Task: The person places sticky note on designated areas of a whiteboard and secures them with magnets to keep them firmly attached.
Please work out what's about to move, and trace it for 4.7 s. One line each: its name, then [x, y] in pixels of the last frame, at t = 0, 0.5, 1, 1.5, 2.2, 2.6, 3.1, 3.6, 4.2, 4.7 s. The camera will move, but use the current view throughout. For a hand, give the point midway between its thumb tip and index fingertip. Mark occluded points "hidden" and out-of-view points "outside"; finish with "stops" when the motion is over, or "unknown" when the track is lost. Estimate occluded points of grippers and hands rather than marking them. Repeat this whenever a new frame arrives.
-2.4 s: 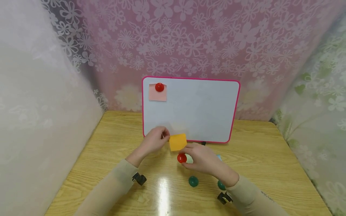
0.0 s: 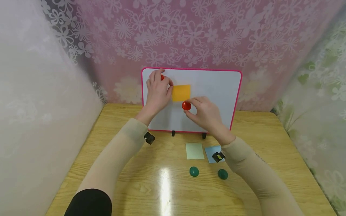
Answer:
orange sticky note: [181, 93] [180, 87] stops
red round magnet: [187, 106] [186, 95] [182, 86] [181, 82] stops
left hand: [175, 87] [176, 79] stops
right hand: [190, 108] [188, 96] [186, 86] [184, 83] [184, 82] [184, 82] [184, 81] [184, 82] [184, 83] [186, 86]

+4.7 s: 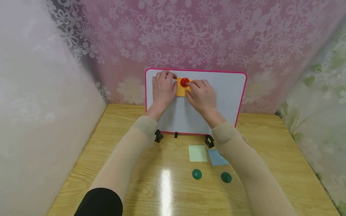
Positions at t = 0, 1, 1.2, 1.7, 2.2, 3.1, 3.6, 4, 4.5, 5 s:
left hand: [179, 80] [182, 91] [183, 93] [187, 97] [189, 101] [195, 125] [196, 135] [194, 139] [195, 142] [195, 143]
right hand: [190, 87] [197, 95] [197, 96] [198, 100] [200, 103] [203, 122] [203, 131] [203, 142] [203, 149] [203, 157]

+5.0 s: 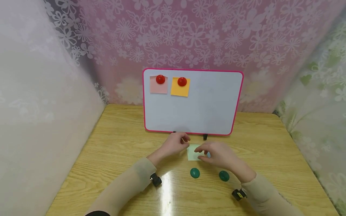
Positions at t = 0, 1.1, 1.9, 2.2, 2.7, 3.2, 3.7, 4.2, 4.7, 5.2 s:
right hand: [201, 155] [197, 170] [197, 174] stops

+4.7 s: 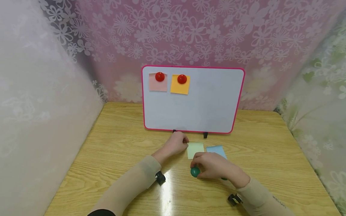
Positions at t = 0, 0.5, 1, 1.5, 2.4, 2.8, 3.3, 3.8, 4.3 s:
green round magnet: [195, 172] [195, 172] [195, 172] [195, 172] [196, 171] [196, 171] [197, 170] [198, 170] [200, 165]
right hand: [198, 173] [198, 173] [199, 172] [199, 172] [199, 172] [199, 172] [200, 171] [201, 170] [203, 167]

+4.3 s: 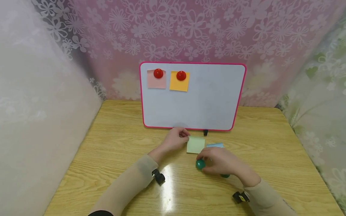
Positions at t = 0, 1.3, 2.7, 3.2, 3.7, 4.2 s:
light green sticky note: [196, 145] [195, 136] [202, 120] [205, 111] [206, 100] [206, 92]
green round magnet: [200, 164] [211, 140] [214, 124] [216, 116] [216, 106] [215, 98]
left hand: [192, 137] [193, 128] [199, 112] [202, 103] [202, 93] [202, 85]
right hand: [203, 165] [213, 142] [217, 127] [219, 119] [219, 108] [219, 100]

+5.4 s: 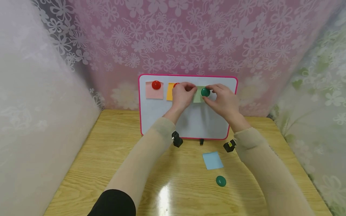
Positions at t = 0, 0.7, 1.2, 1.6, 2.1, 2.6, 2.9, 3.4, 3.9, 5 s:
left hand: [199, 87] [197, 86] [197, 86] [197, 86] [197, 86] [197, 86] [197, 87] [202, 90] [201, 97] [200, 113]
right hand: [208, 93] [207, 90] [205, 88] [205, 88] [205, 88] [205, 88] [206, 88] [208, 89] [209, 92] [209, 106]

